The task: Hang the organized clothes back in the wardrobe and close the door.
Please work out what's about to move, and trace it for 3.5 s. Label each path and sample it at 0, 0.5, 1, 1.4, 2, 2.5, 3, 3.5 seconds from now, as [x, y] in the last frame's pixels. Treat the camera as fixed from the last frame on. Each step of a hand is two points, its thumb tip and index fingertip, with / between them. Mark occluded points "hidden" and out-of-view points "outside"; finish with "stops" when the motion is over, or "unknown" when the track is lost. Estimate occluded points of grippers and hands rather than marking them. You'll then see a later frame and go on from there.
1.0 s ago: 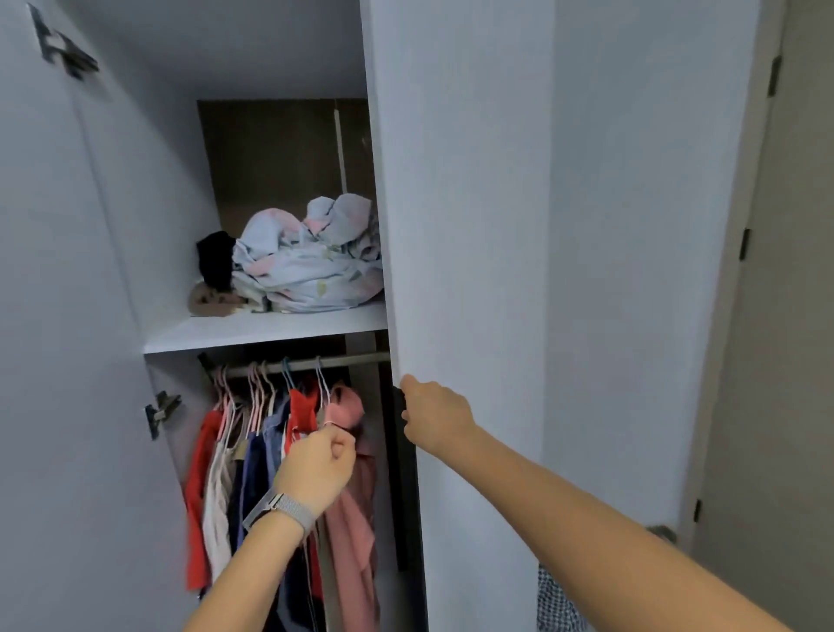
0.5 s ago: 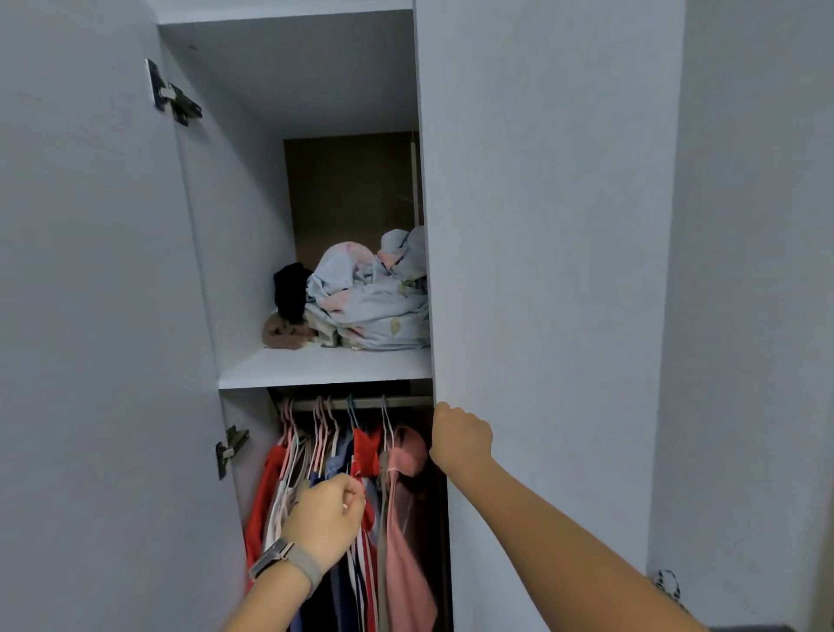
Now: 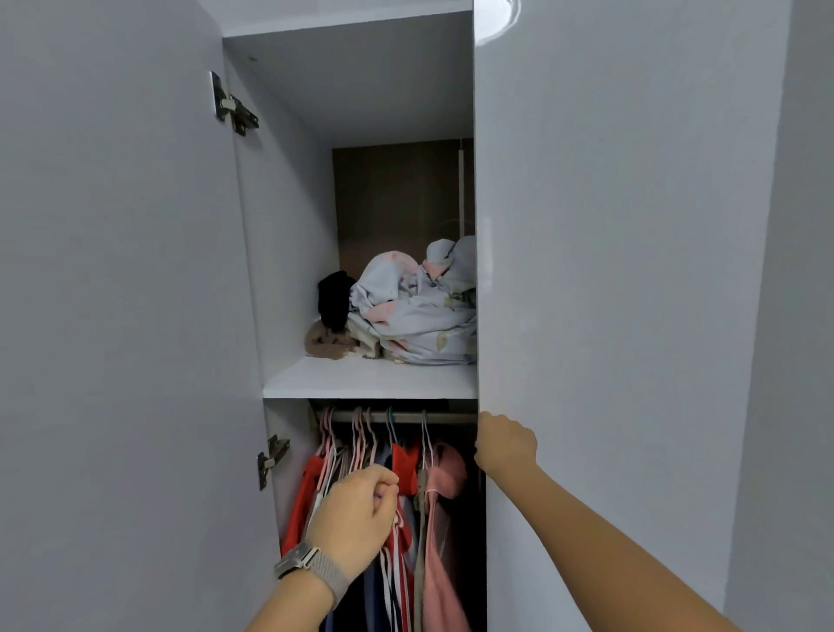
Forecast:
white wardrobe door: [619, 326] [491, 580] stops
white wardrobe door: [128, 332] [128, 332] [114, 420] [128, 435] [291, 397] [350, 354] [349, 341] [346, 336]
left hand: [393, 483]/[404, 482] [281, 482]/[297, 472] outside outside [331, 573]/[323, 539] [414, 517]/[439, 461] [430, 495]/[446, 443] [432, 487]/[447, 435]
right hand: [489, 440]/[486, 429] [445, 474]/[443, 468] outside/[184, 626] [321, 612]/[315, 576] [468, 584]/[471, 538] [551, 528]/[551, 495] [552, 504]/[540, 447] [544, 489]/[535, 436]

